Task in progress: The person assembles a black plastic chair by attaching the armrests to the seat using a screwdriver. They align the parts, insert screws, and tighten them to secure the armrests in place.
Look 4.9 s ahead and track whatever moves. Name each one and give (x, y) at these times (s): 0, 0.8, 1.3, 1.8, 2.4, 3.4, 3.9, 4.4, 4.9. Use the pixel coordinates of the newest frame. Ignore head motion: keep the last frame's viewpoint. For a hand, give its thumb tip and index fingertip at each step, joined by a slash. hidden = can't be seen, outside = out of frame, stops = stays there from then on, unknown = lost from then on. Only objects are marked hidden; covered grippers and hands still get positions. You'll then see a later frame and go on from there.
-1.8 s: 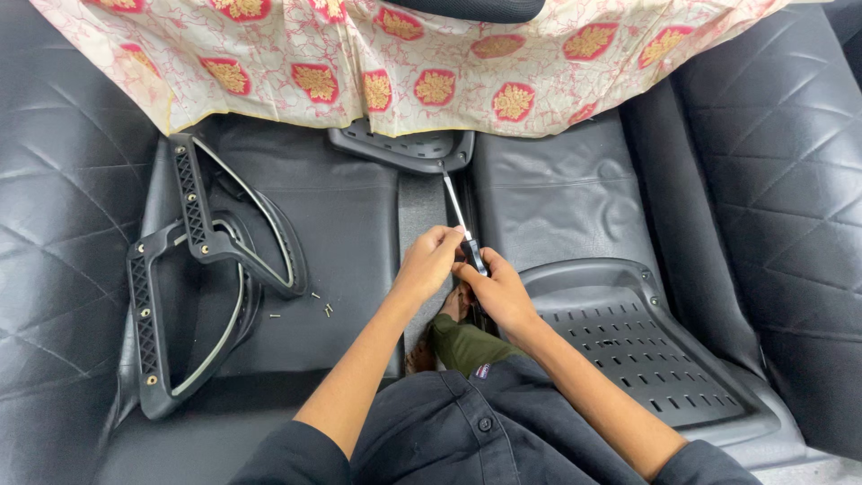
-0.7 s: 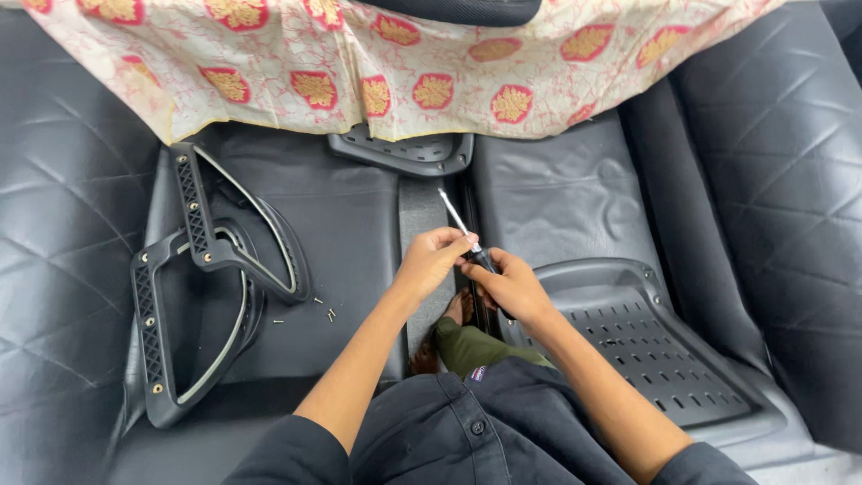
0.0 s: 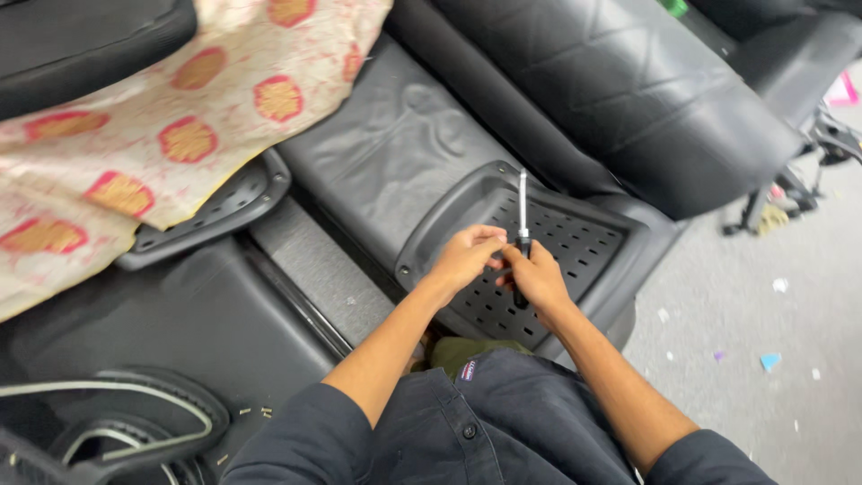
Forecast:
black-handled screwdriver: (523, 240) (610, 228) (611, 195) (454, 122) (189, 134) (94, 49) (68, 53) (17, 106) (1, 137)
black perforated plastic chair shell: (525, 256) (529, 226) (515, 200) (398, 185) (190, 205) (150, 135) (130, 146) (67, 191) (33, 214)
black plastic loop armrest: (114, 424) (114, 424) (114, 424) (114, 424) (114, 424) (114, 424) (114, 424) outside outside
left hand: (498, 241)/(501, 237) (524, 214)/(525, 218) (474, 203)/(479, 207) (366, 215)/(374, 215) (235, 274)/(248, 271) (181, 267)/(195, 266) (124, 301)/(139, 304) (68, 339)/(72, 365) (70, 338)/(23, 369)
right hand: (507, 246)/(506, 256) (596, 235)/(617, 235) (564, 207)/(590, 214) (426, 167)/(452, 144) (220, 184)/(203, 126) (150, 92)/(96, 44) (117, 106)/(73, 48) (64, 151)/(18, 96) (46, 173)/(6, 126)

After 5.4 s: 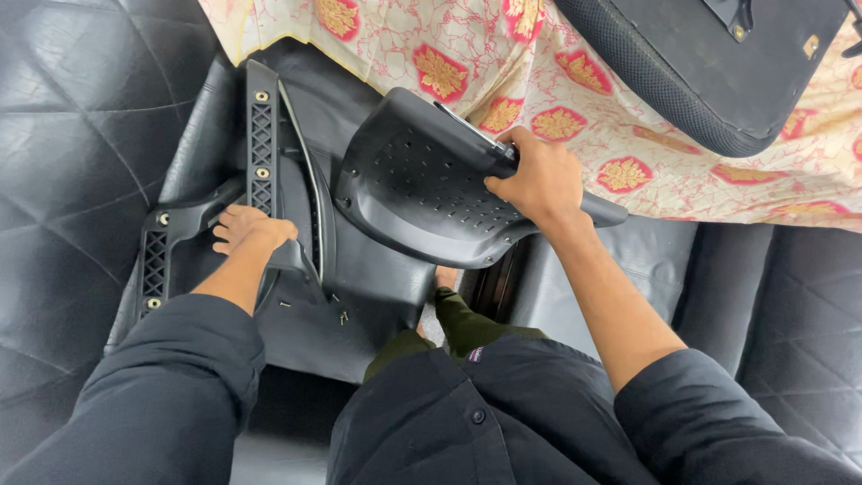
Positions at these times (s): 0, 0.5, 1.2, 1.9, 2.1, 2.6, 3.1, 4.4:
black-handled screwdriver: (501, 148) (521, 164) (651, 181) (576, 201) (571, 203) (570, 203) (610, 145) (652, 101)
black perforated plastic chair shell: (438, 185) (448, 191) (534, 187) (496, 214) (497, 215) (495, 217) (493, 191) (522, 154)
black plastic loop armrest: (285, 175) (314, 237) (380, 249) (366, 226) (379, 224) (375, 211) (366, 168) (340, 195)
left hand: (292, 238)/(229, 217) (313, 261)/(284, 253) (355, 233)/(363, 214) (350, 217)/(362, 202) (366, 233)/(335, 194) (405, 280)/(390, 284) (345, 201)/(357, 200) (346, 231)/(326, 224)
right hand: (490, 182)/(505, 141) (516, 199)/(531, 161) (628, 218)/(655, 183) (573, 227)/(576, 199) (572, 228)/(572, 199) (570, 226)/(569, 196) (598, 189)/(601, 144) (639, 151)/(658, 95)

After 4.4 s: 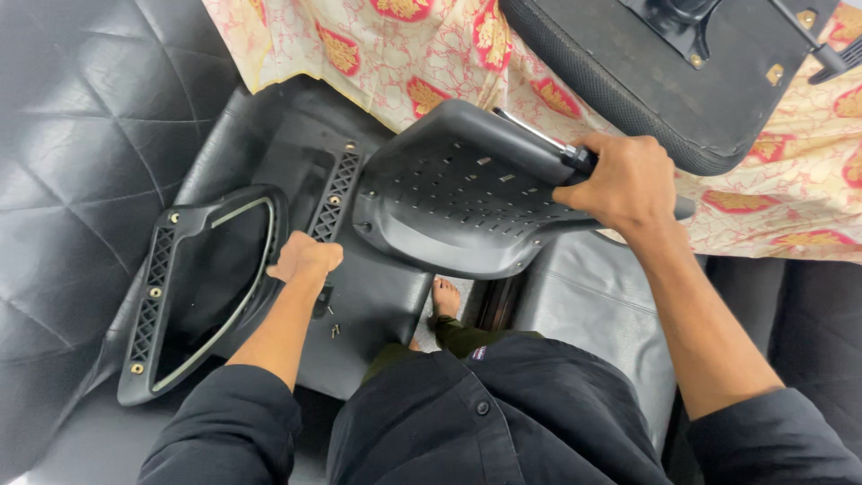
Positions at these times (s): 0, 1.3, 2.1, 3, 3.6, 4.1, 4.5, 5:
black-handled screwdriver: (568, 154) (585, 174) (528, 213) (551, 199) (559, 201) (555, 204) (561, 198) (572, 193)
black perforated plastic chair shell: (471, 191) (508, 193) (458, 203) (486, 211) (489, 209) (490, 217) (494, 211) (503, 206)
black plastic loop armrest: (323, 222) (292, 211) (283, 214) (328, 204) (331, 182) (340, 172) (325, 187) (328, 198)
left hand: (328, 261)/(311, 253) (253, 215)/(266, 194) (263, 222)/(210, 199) (316, 182)/(325, 195) (349, 164)/(337, 170) (368, 168)/(360, 171) (354, 159)/(346, 174) (329, 155)/(341, 159)
right hand: (561, 191)/(573, 150) (570, 209)/(595, 169) (520, 238)/(536, 210) (538, 234)/(558, 206) (547, 235)/(565, 206) (543, 236)/(562, 206) (547, 232)/(573, 206) (553, 225)/(582, 190)

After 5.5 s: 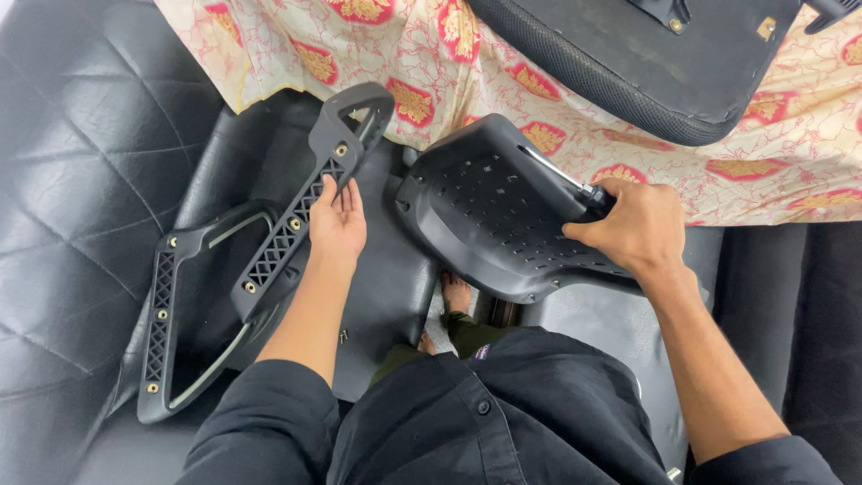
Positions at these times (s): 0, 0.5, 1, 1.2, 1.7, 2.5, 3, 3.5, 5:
black-handled screwdriver: (589, 193) (574, 201) (566, 207) (567, 208) (569, 214) (564, 215) (549, 220) (538, 217) (526, 224)
black perforated plastic chair shell: (505, 212) (484, 223) (483, 234) (485, 235) (483, 233) (484, 233) (473, 240) (466, 238) (456, 243)
black plastic loop armrest: (317, 202) (316, 239) (331, 202) (341, 190) (344, 176) (328, 226) (338, 246) (351, 275) (356, 247)
left hand: (321, 179)/(334, 175) (297, 252)/(308, 231) (308, 269)/(312, 269) (308, 258)/(317, 257) (268, 222)/(320, 239) (304, 249)/(318, 237) (311, 231)/(335, 219) (354, 254)/(361, 244) (339, 291)/(322, 315)
right hand: (572, 229)/(596, 183) (566, 240)/(580, 202) (565, 248)/(576, 212) (566, 249)/(574, 209) (567, 254)/(577, 211) (563, 251)/(571, 209) (551, 255)/(556, 215) (546, 245)/(543, 211) (536, 250)/(529, 219)

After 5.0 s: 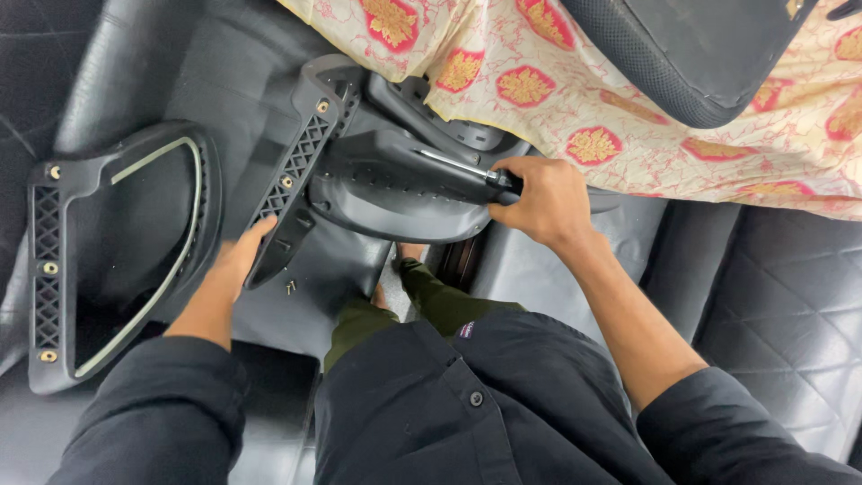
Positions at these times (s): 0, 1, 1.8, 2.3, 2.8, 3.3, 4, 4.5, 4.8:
black-handled screwdriver: (492, 176) (586, 127) outside outside outside outside outside outside outside
black perforated plastic chair shell: (411, 185) (433, 143) outside outside outside outside outside outside outside
black plastic loop armrest: (303, 168) (314, 95) outside outside outside (285, 20) (255, 46) (256, 105) (267, 97)
left hand: (277, 216)/(258, 237) (300, 79)/(276, 87) outside outside outside (320, 41)/(311, 25) (293, 82)/(288, 54) (312, 124)/(289, 96) (322, 104)/(297, 95)
right hand: (496, 208)/(496, 171) (573, 167)/(585, 119) outside outside outside outside outside outside outside

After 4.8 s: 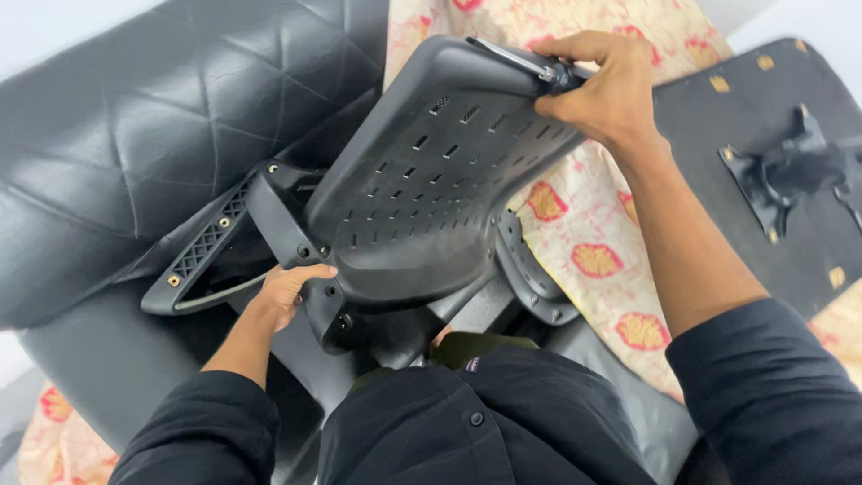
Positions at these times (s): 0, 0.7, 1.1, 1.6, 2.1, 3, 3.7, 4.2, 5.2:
black-handled screwdriver: (550, 74) (472, 5) (457, 39) (391, 215) (400, 216) (403, 262) (386, 301) (388, 328) (426, 326)
black perforated plastic chair shell: (424, 182) (401, 129) (376, 128) (367, 150) (344, 178) (360, 252) stops
black plastic loop armrest: (304, 259) (307, 279) (296, 283) (296, 275) (280, 287) (282, 303) (304, 324) stops
left hand: (330, 273)/(322, 263) (348, 254)/(336, 248) (332, 244)/(316, 243) (324, 232)/(290, 244) (290, 237)/(281, 260) (297, 307)/(283, 309) (340, 345)/(342, 351) (338, 376)/(342, 376) (334, 384)/(324, 381)
right hand: (549, 102)/(545, 55) (482, 35)/outside (452, 66)/(460, 16) (394, 229)/(391, 223) (398, 229)/(395, 223) (399, 273)/(398, 269) (383, 313)/(383, 306) (383, 340)/(384, 334) (412, 331)/(410, 332)

